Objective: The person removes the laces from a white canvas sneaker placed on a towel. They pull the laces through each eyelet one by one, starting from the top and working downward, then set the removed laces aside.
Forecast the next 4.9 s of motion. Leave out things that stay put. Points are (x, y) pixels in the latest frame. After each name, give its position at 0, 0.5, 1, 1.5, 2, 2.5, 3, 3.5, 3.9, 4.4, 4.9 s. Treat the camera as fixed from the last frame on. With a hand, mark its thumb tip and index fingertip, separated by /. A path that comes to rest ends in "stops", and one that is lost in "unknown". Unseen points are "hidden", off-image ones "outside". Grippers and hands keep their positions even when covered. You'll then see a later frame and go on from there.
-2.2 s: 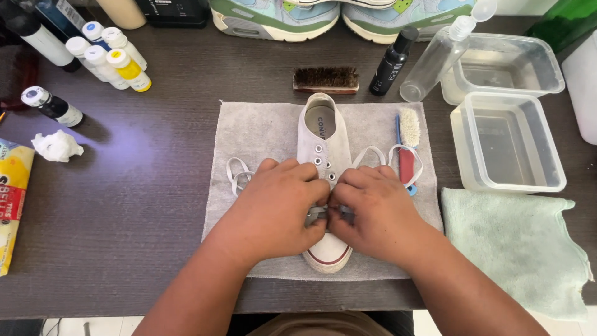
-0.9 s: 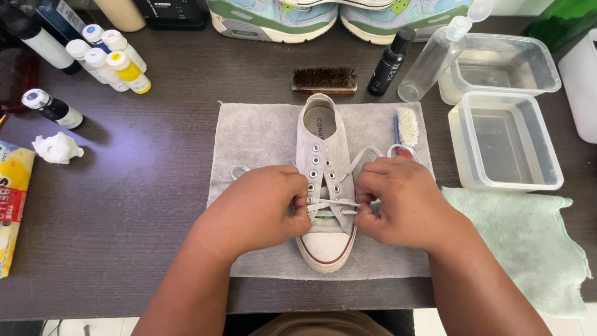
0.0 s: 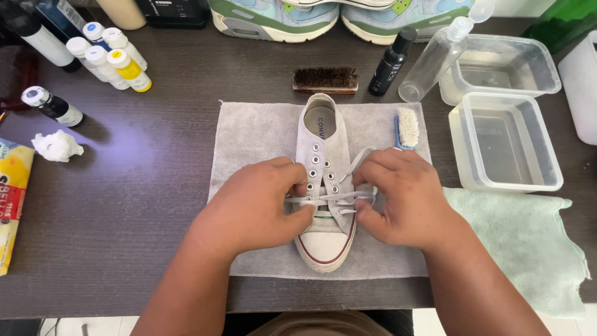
white shoelace: (332, 197) (323, 198) (322, 196) (325, 192) (326, 192) (324, 192) (327, 192) (319, 195) (325, 193) (321, 191) (334, 189)
left hand: (307, 209)/(298, 201) (292, 196)/(288, 199) (308, 197)/(311, 194) (293, 186)/(294, 168) (300, 194)/(300, 189) (303, 196)/(298, 201) (256, 182)/(251, 187) (303, 194)/(299, 195) (278, 187)/(275, 183) (307, 192)/(304, 192) (306, 193)/(300, 176)
right hand: (353, 200)/(360, 190) (348, 199)/(354, 197) (334, 199)/(339, 195) (340, 196)/(340, 184) (355, 181)/(362, 182) (331, 198)/(331, 186) (375, 176)/(379, 175) (332, 197)/(338, 194) (361, 177)/(366, 174) (332, 192)/(339, 190) (362, 179)/(363, 156)

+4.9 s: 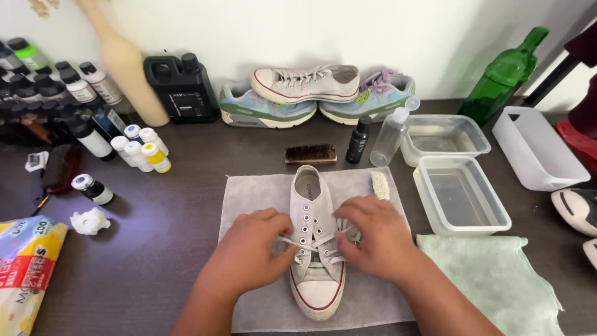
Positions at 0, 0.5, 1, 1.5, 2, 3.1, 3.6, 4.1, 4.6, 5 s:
white shoelace: (317, 245) (313, 252) (324, 255) (318, 258) (309, 256) (296, 265) (279, 261) (300, 269) (311, 276) (316, 278)
left hand: (295, 251)/(290, 238) (290, 255)/(290, 257) (258, 252)/(250, 257) (221, 231)/(210, 226) (287, 256)/(284, 260) (294, 273)/(289, 264) (257, 239)/(253, 242) (295, 264)/(311, 256) (291, 265)/(306, 255) (289, 265)/(307, 253)
right hand: (338, 235)/(336, 216) (330, 250)/(333, 248) (363, 224)/(369, 224) (352, 225)/(355, 215) (326, 257)/(328, 249) (328, 259)/(329, 250) (328, 259)/(328, 249) (311, 270)/(311, 268) (311, 281)/(313, 262) (326, 279)/(325, 279)

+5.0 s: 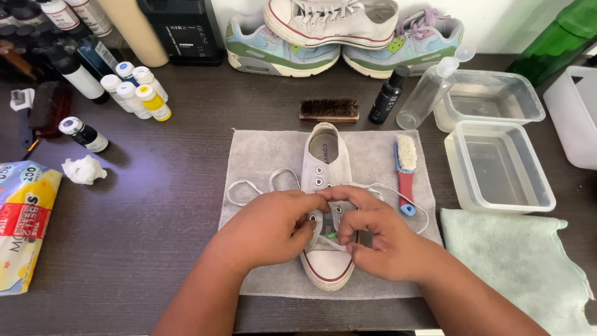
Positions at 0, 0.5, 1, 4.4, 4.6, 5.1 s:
left hand: (303, 226)/(325, 214) (303, 224)/(325, 213) (304, 225)/(325, 212) (326, 302)/(316, 303) (308, 207)/(295, 209) (327, 215)/(295, 209)
right hand: (346, 247)/(345, 248) (341, 253)/(337, 252) (328, 252)/(333, 252) (348, 248)/(351, 248) (320, 245)/(335, 237) (335, 249)/(345, 246)

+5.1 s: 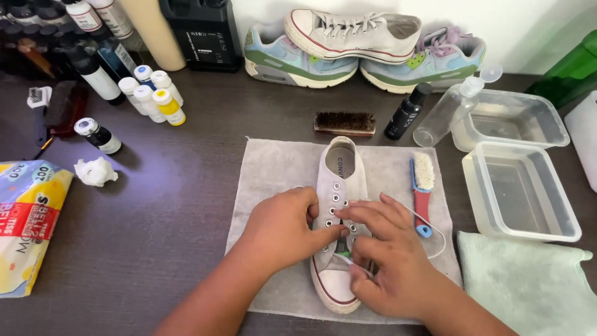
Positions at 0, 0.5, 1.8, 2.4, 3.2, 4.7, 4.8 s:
white shoelace: (349, 262) (347, 262) (348, 257) (355, 257) (363, 248) (371, 248) (368, 251)
left hand: (343, 232)/(310, 223) (336, 222)/(309, 222) (335, 221)/(310, 221) (335, 220)/(310, 220) (336, 221)/(310, 221) (346, 237)/(317, 220) (347, 236)/(316, 218)
right hand: (351, 269)/(362, 266) (362, 270)/(365, 271) (339, 260)/(347, 255) (338, 253)/(346, 251) (348, 243)/(353, 248) (357, 245)/(364, 247) (353, 250)/(361, 252)

